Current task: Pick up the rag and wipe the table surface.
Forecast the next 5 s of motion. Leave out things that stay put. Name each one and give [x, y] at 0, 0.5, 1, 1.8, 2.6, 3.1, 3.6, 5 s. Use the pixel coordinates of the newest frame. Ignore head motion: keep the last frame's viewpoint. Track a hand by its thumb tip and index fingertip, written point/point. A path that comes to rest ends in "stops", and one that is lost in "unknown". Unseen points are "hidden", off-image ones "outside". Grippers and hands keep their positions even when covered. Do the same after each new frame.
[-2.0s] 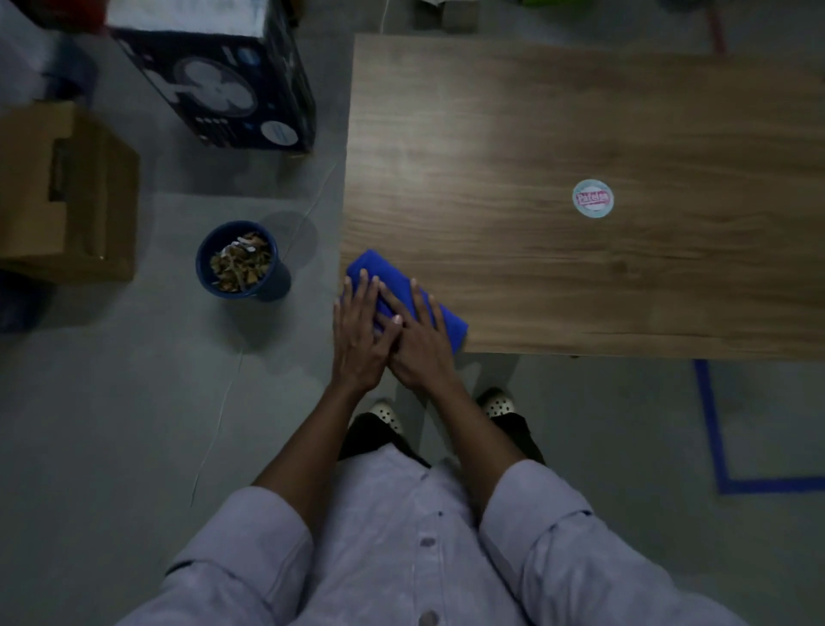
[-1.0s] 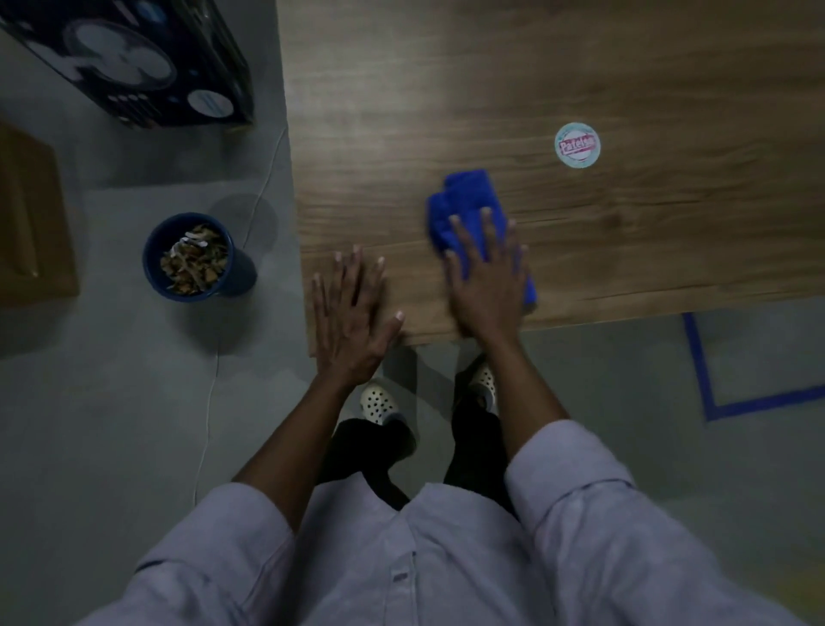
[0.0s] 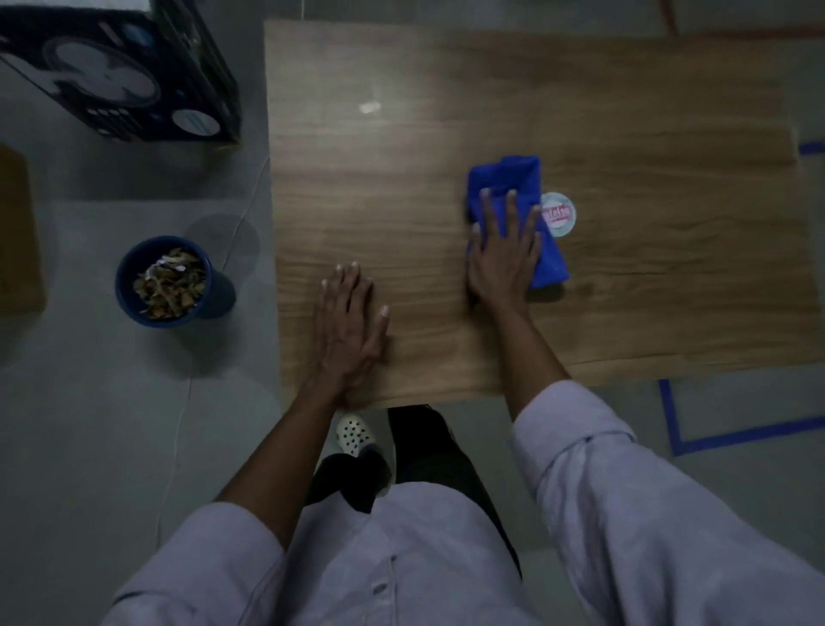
blue cloth rag: [514, 222] [364, 191] [321, 210] [392, 83] [477, 155] [437, 253] [631, 237] [604, 299]
left hand: [381, 306]/[363, 280] [348, 221]/[315, 208] [323, 185]/[285, 174] [375, 149]/[342, 129] [406, 214]/[386, 178] [422, 245]/[395, 206] [445, 294]/[437, 250] [592, 321]/[578, 279]
right hand: [475, 231]/[490, 199] [342, 221]/[328, 175] [309, 249]/[284, 224] [372, 101]/[368, 63] [457, 181]/[455, 136] [412, 300]/[407, 247] [615, 225]/[628, 219] [587, 325]/[598, 287]

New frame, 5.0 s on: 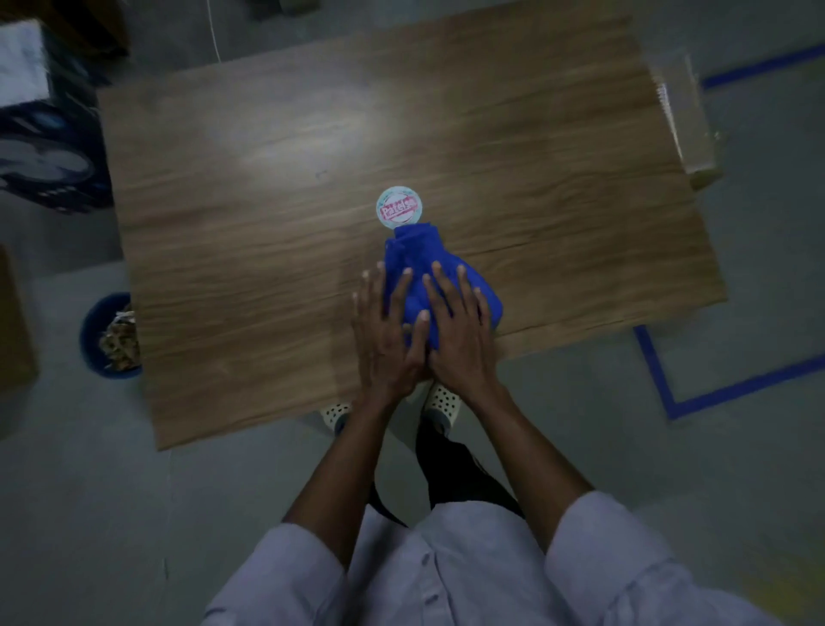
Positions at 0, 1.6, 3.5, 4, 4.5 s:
blue cloth rag: [434, 285] [364, 267] [358, 110] [509, 45] [529, 34]
left hand: [419, 310]/[400, 271] [396, 310]/[382, 264] unknown
right hand: [419, 314]/[429, 274] [372, 309]/[368, 273] [317, 138]/[318, 110] [483, 54]/[494, 36] [508, 27]/outside

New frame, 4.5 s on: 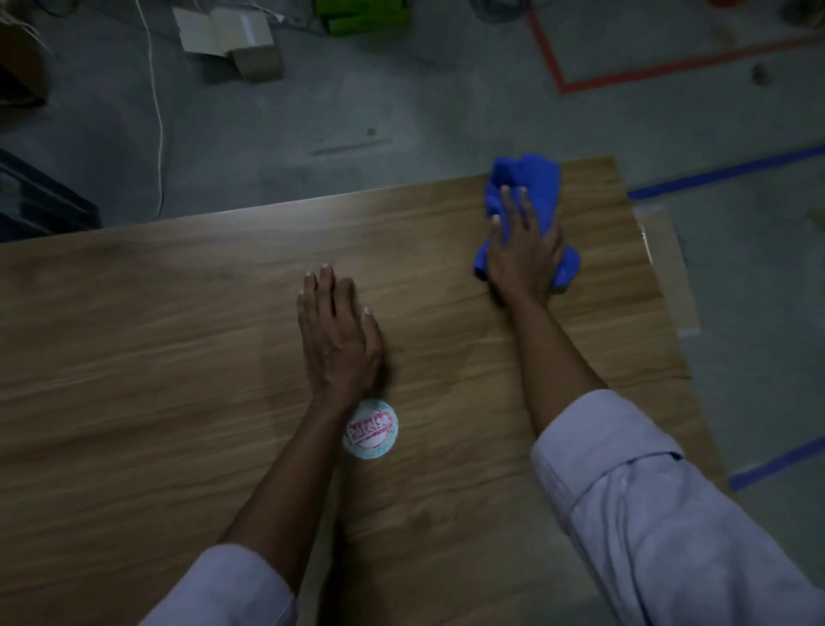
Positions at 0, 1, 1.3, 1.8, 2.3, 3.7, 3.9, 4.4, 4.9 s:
blue cloth rag: [526, 225] [668, 410] [692, 522] [634, 554] [728, 512] [633, 560] [698, 535] [527, 601] outside
left hand: [362, 310]/[344, 282] [590, 440]/[570, 386] [609, 560]/[594, 481] [573, 590]/[562, 579] [590, 558]/[570, 494] outside/[441, 586] outside/[443, 598] outside/[439, 607] outside
right hand: [503, 216]/[517, 185] [644, 398]/[661, 382] [662, 516]/[662, 501] [576, 549]/[597, 504] [703, 513]/[706, 481] [606, 579]/[610, 537] [676, 544]/[680, 506] outside/[494, 581] outside

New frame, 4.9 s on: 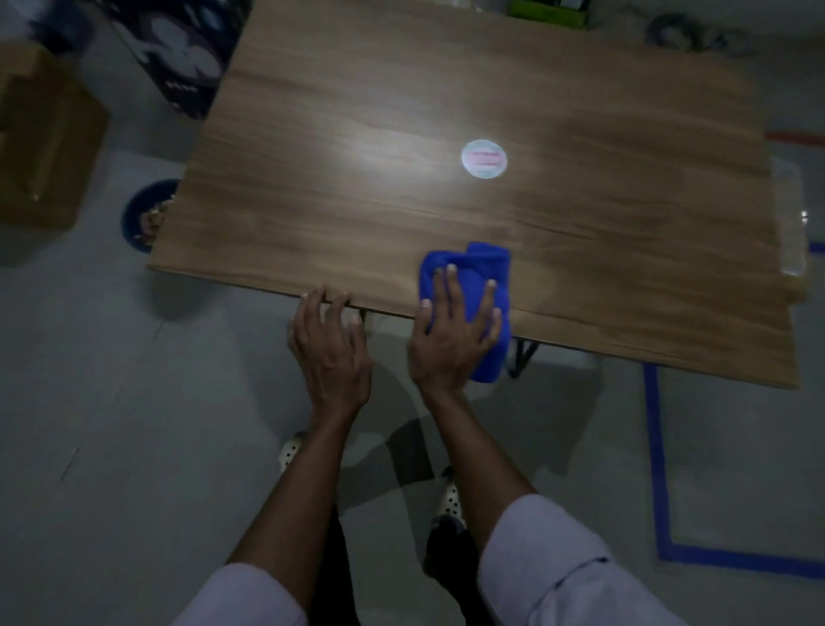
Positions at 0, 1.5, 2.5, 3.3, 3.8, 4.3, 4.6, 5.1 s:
blue cloth rag: [467, 305] [239, 258] [139, 245] [237, 125] [280, 26] [282, 26] outside [387, 22]
left hand: [348, 317]/[343, 298] [187, 307]/[186, 302] [87, 265]/[103, 271] [171, 149]/[168, 156] [235, 39]/[226, 36] [251, 9]/[247, 9] outside outside
right hand: [428, 301]/[446, 269] [205, 286]/[181, 235] [112, 275]/[84, 256] [180, 117]/[202, 128] outside/[250, 9] [247, 15]/[247, 16] outside outside/[378, 3]

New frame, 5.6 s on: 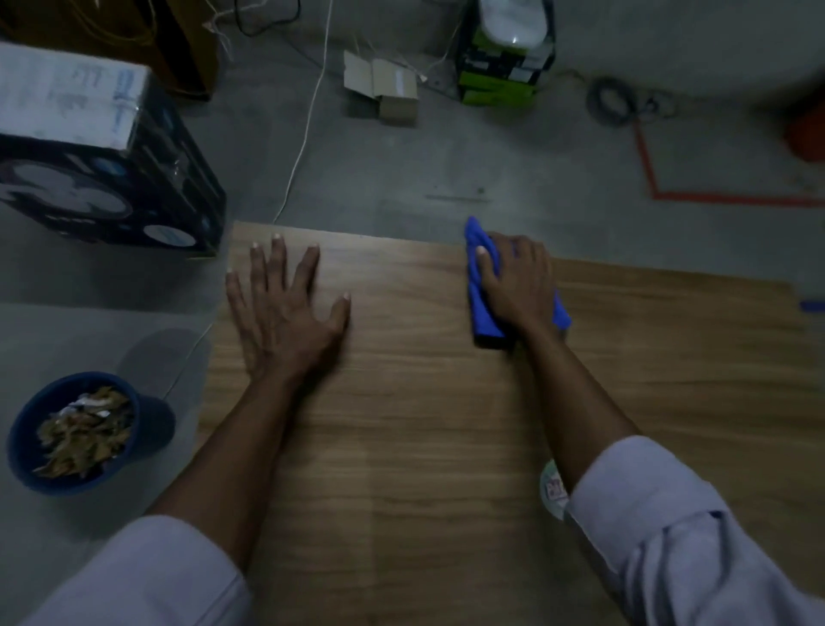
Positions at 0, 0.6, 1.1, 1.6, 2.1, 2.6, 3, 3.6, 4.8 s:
blue cloth rag: [509, 292] [409, 267] [611, 291] [632, 300] [655, 300] [743, 311] [656, 301] [724, 310] [800, 391]
left hand: [343, 298]/[307, 247] [402, 279]/[387, 240] [593, 280]/[553, 255] [610, 270]/[584, 247] [644, 283]/[619, 253] [672, 303]/[645, 261] [640, 296]/[621, 257] [651, 294]/[627, 258] [778, 382]/[771, 342]
right hand: [485, 252]/[493, 241] [387, 254]/[386, 231] [599, 246]/[595, 257] [615, 262]/[609, 262] [633, 272]/[619, 262] [724, 271]/[719, 270] [640, 261]/[628, 265] [707, 287]/[697, 271] outside/[812, 352]

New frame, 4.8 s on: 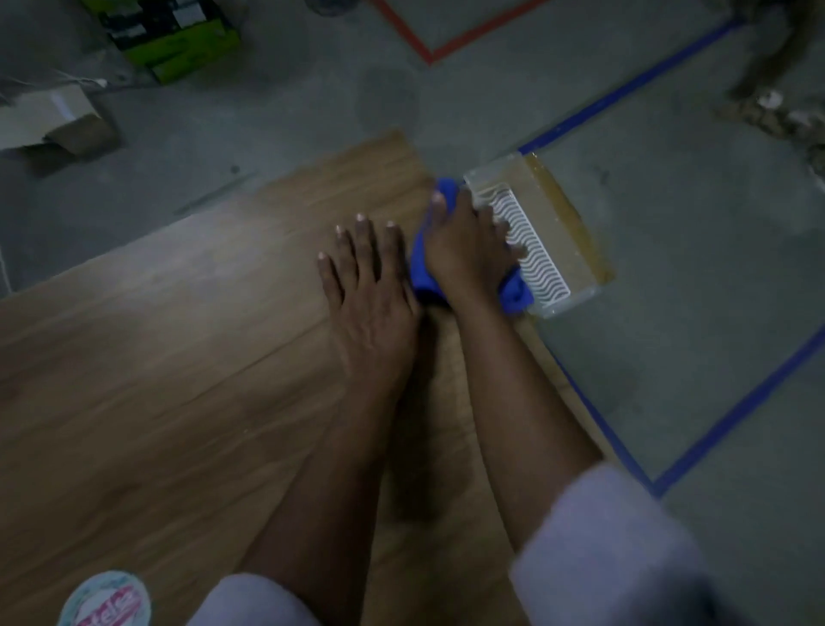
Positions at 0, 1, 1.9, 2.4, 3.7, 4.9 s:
blue cloth rag: [464, 256] [525, 364] [660, 576] outside hidden hidden
left hand: [401, 274]/[381, 225] [463, 450]/[428, 393] [493, 595]/[457, 521] outside unknown
right hand: [444, 195]/[460, 197] [515, 311]/[525, 312] [654, 514]/[647, 489] outside/[570, 589] unknown

